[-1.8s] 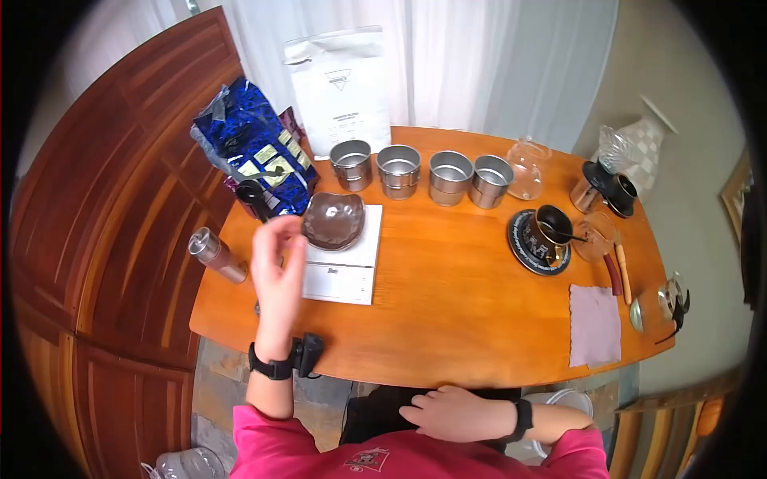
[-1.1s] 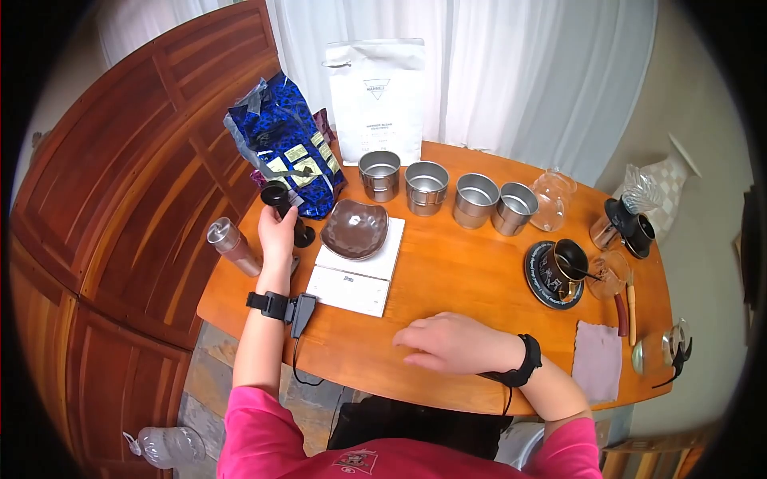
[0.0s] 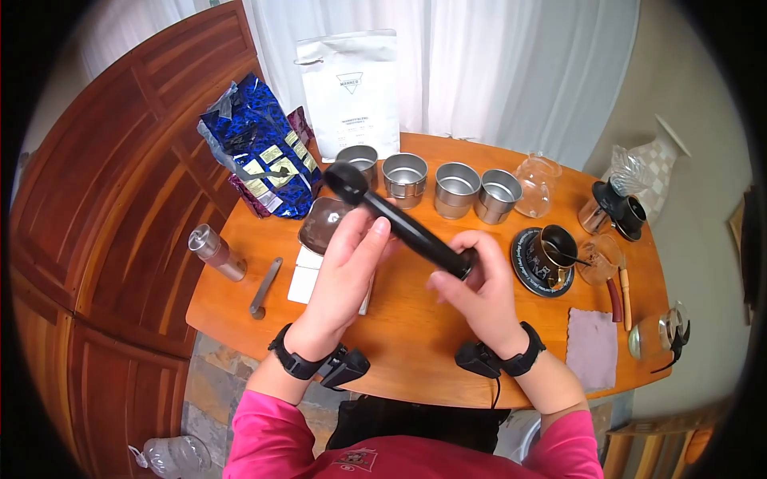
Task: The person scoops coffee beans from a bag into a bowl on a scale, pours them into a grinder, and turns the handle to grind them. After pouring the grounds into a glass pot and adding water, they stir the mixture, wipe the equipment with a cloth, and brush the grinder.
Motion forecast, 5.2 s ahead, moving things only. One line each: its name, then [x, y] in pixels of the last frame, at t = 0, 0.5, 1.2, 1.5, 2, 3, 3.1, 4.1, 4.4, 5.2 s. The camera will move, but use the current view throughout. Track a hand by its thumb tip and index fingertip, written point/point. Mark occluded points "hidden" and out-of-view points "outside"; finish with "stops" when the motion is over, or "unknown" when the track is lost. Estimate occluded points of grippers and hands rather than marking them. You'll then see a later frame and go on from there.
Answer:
black coffee scoop with tamper end: [401, 224] [447, 187] [490, 175] [495, 226] [499, 237] [472, 263] [471, 263] [494, 274] [501, 277] hidden
blue foil coffee bag: [261, 147] [261, 148] [239, 123] [294, 97] [473, 154] [504, 219] [508, 221] [512, 236] [506, 235] [506, 232]
left hand: [377, 219]/[391, 203] [253, 175]/[229, 175] [225, 159]/[238, 175] [265, 150]/[279, 150] [421, 224]/[412, 240] [422, 279]/[436, 239] [423, 279]/[437, 238] [431, 267]/[432, 231] [430, 263]/[428, 228] [426, 274]/[432, 232]
right hand: [432, 279]/[449, 252] [493, 241]/[495, 228] [535, 234]/[537, 217] [554, 280]/[569, 246] [513, 276]/[531, 253] [457, 272]/[470, 248] [460, 270]/[468, 245] [512, 287]/[516, 279] [509, 287]/[516, 278] [496, 283]/[502, 270]

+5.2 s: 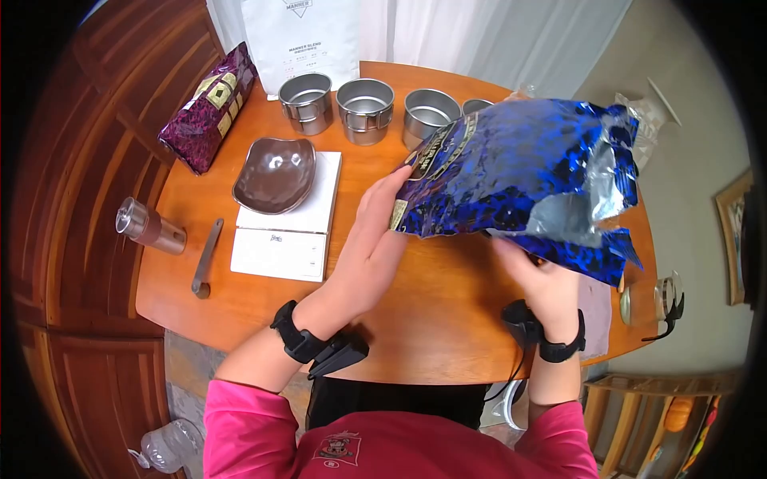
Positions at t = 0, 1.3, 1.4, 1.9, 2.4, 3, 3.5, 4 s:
blue foil coffee bag: [521, 180] [512, 162] [513, 162] [512, 164] [501, 166] [505, 162] [468, 112] [469, 119]
left hand: [397, 231]/[404, 174] [396, 227]/[397, 173] [397, 227]/[398, 171] [400, 233]/[404, 173] [398, 240]/[412, 181] [404, 236]/[416, 181] [402, 209]/[403, 164] [386, 205]/[395, 173]
right hand: [497, 247]/[505, 229] [531, 241]/[536, 238] [530, 242]/[534, 239] [496, 244]/[516, 245] [469, 244]/[491, 254] [500, 224]/[499, 251] [525, 237]/[530, 241] [569, 232]/[549, 243]

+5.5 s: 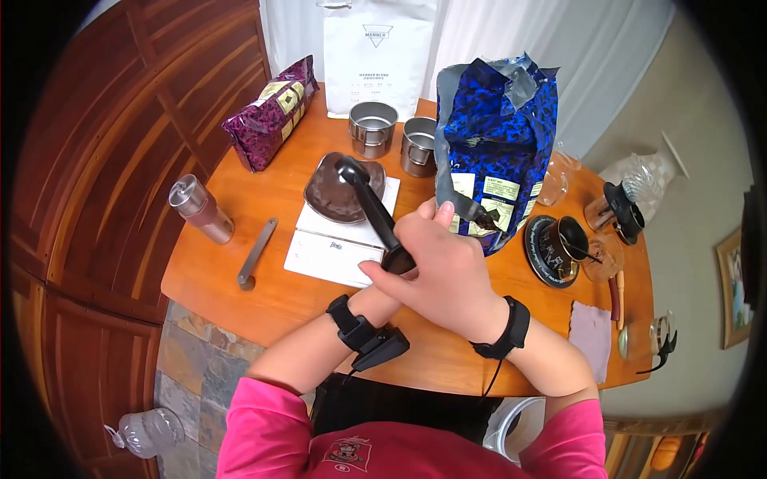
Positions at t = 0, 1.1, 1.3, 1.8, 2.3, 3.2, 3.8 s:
black coffee scoop with tamper end: [374, 211] [528, 270] [527, 261] [525, 248] [516, 259] [509, 261] [529, 260]
blue foil coffee bag: [495, 150] [507, 162] [514, 166] [541, 179] [538, 175] [528, 173] [528, 173]
left hand: [449, 215]/[451, 205] [466, 226]/[467, 214] [470, 237]/[470, 221] [484, 262]/[475, 227] [488, 271]/[479, 224] [490, 267]/[475, 221] [508, 269]/[496, 218]
right hand: [373, 268]/[407, 247] [527, 325]/[557, 323] [523, 303]/[553, 297] [524, 252]/[545, 248] [515, 255]/[520, 250] [491, 274]/[505, 250] [519, 277]/[523, 265]

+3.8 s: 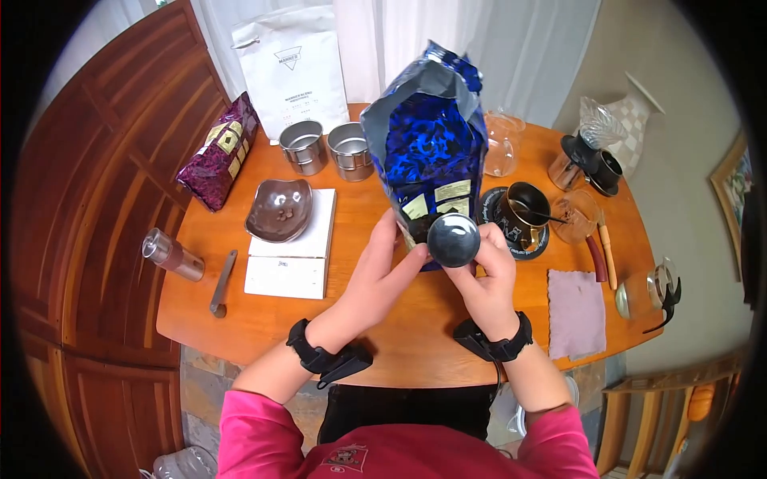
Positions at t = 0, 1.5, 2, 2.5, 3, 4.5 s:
black coffee scoop with tamper end: [452, 239] [536, 206] [505, 211] [482, 224] [475, 226] [362, 245]
blue foil coffee bag: [428, 150] [245, 74] [211, 101] [220, 118] stops
left hand: [426, 254]/[409, 204] [167, 90]/[201, 87] [188, 131]/[200, 129] [208, 146]/[216, 142] [209, 145]/[216, 149] [371, 242]/[382, 249]
right hand: [444, 259]/[445, 246] [588, 225]/[581, 210] [562, 224]/[552, 200] [534, 230]/[533, 207] [525, 228]/[527, 210] [418, 328]/[408, 299]

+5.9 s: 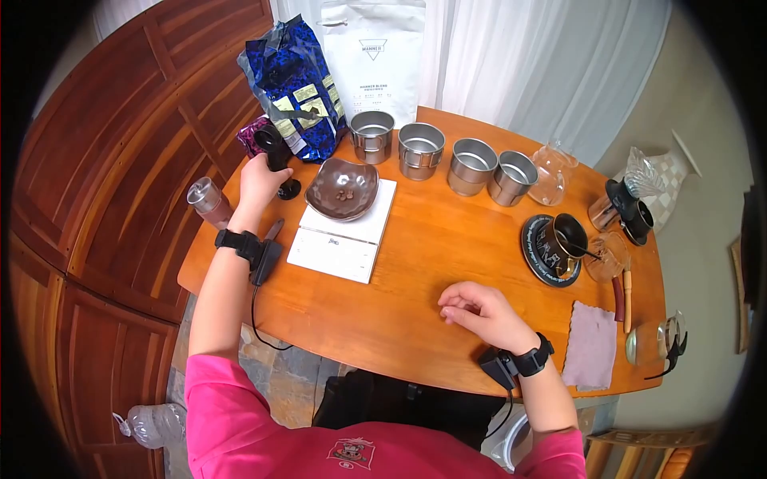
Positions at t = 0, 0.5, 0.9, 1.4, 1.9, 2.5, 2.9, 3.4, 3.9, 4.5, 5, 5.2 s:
metal grinder crank handle: [272, 235] [272, 235] [272, 235] [258, 244] [389, 284] [467, 292] [486, 283] [502, 295] [496, 309] [495, 306] [492, 310] [490, 313]
steel hand grinder body with brown sleeve: [213, 206] [213, 206] [213, 206] [213, 206] [213, 206] [213, 206] [213, 206] [228, 207] [347, 229] [453, 255] [453, 275] [454, 275]
round steel grinder lid: [200, 192] [200, 192] [200, 192] [200, 192] [200, 192] [200, 192] [200, 192] [203, 187] [275, 195] [457, 227] [464, 257] [468, 258]
left hand: [289, 172]/[271, 168] [284, 181]/[265, 169] [271, 218]/[263, 205] [258, 254]/[254, 253] [382, 296]/[395, 290] [333, 232]/[330, 210] [210, 208]/[167, 226] [231, 193]/[209, 189] [323, 227]/[310, 190] [467, 276]/[459, 231] [464, 302]/[457, 242] [462, 305]/[456, 243]
right hand: [449, 314]/[444, 304] [448, 314]/[444, 304] [448, 310]/[442, 303] [446, 309]/[441, 303] [442, 310]/[434, 284] [492, 262]/[473, 282] [512, 248]/[501, 275] [504, 250]/[508, 282] [486, 282]/[496, 278] [492, 288]/[500, 274] stops

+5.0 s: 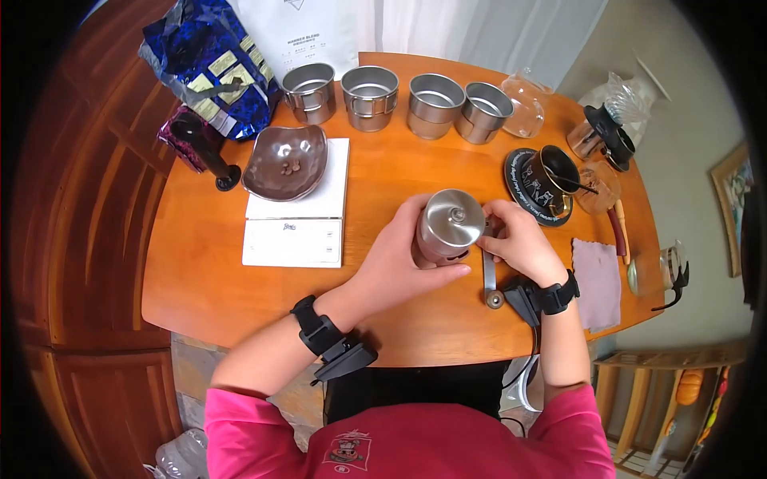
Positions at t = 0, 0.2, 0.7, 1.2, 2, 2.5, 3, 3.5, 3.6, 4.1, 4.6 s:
round steel grinder lid: [454, 218] [458, 218] [467, 217] [466, 219] [458, 221] [469, 234] [462, 224] [456, 221] [456, 227] [448, 218] [423, 198]
brown ceramic bowl: [286, 162] [286, 162] [286, 162] [284, 163] [429, 101] [480, 90] [474, 96] [475, 99] [475, 101] [474, 104] [467, 98]
left hand: [463, 272]/[440, 199] [461, 276]/[436, 200] [455, 276]/[439, 208] [453, 275]/[440, 205] [456, 274]/[443, 188] [483, 268]/[469, 200] [481, 265]/[454, 190] [476, 258]/[443, 186] [476, 262]/[446, 190] [467, 255]/[445, 184] [433, 237]/[408, 166]
right hand: [481, 244]/[487, 225] [482, 244]/[488, 224] [465, 163]/[469, 159] [313, 148]/[333, 154] [475, 90]/[467, 98] [532, 89]/[515, 97] [530, 92]/[513, 103] [531, 94]/[514, 106] [533, 96]/[515, 109] [526, 98]/[509, 101] [527, 97]/[504, 91]

